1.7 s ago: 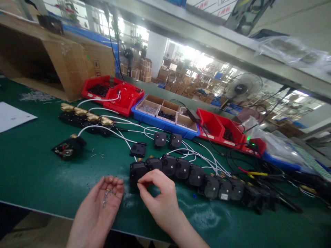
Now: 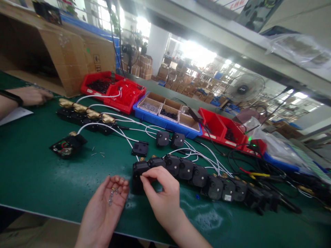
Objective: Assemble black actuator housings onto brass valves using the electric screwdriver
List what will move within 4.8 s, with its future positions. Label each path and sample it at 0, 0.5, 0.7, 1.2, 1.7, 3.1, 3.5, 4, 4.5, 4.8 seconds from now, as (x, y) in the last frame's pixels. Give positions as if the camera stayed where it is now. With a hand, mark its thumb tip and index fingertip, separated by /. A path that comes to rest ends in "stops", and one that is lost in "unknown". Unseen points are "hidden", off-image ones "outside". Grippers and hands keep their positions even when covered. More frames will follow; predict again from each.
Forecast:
handful of small silver screws: (112, 196) (112, 196) (112, 196) (111, 196) (111, 196) hidden (144, 218) (147, 210) stops
small silver screw: (141, 176) (142, 176) (141, 177) (134, 177) (134, 176) stops
small silver screw: hidden hidden hidden hidden hidden hidden (150, 199) (153, 183) (156, 170) (155, 169)
right hand: (145, 175)/(141, 182) (147, 177)/(139, 178) (145, 178)/(140, 181) (136, 177)/(134, 181) (136, 177)/(136, 180) (132, 221)/(141, 224) (154, 201)/(151, 206) (162, 175)/(158, 184) (159, 170)/(156, 175) (157, 171)/(153, 173)

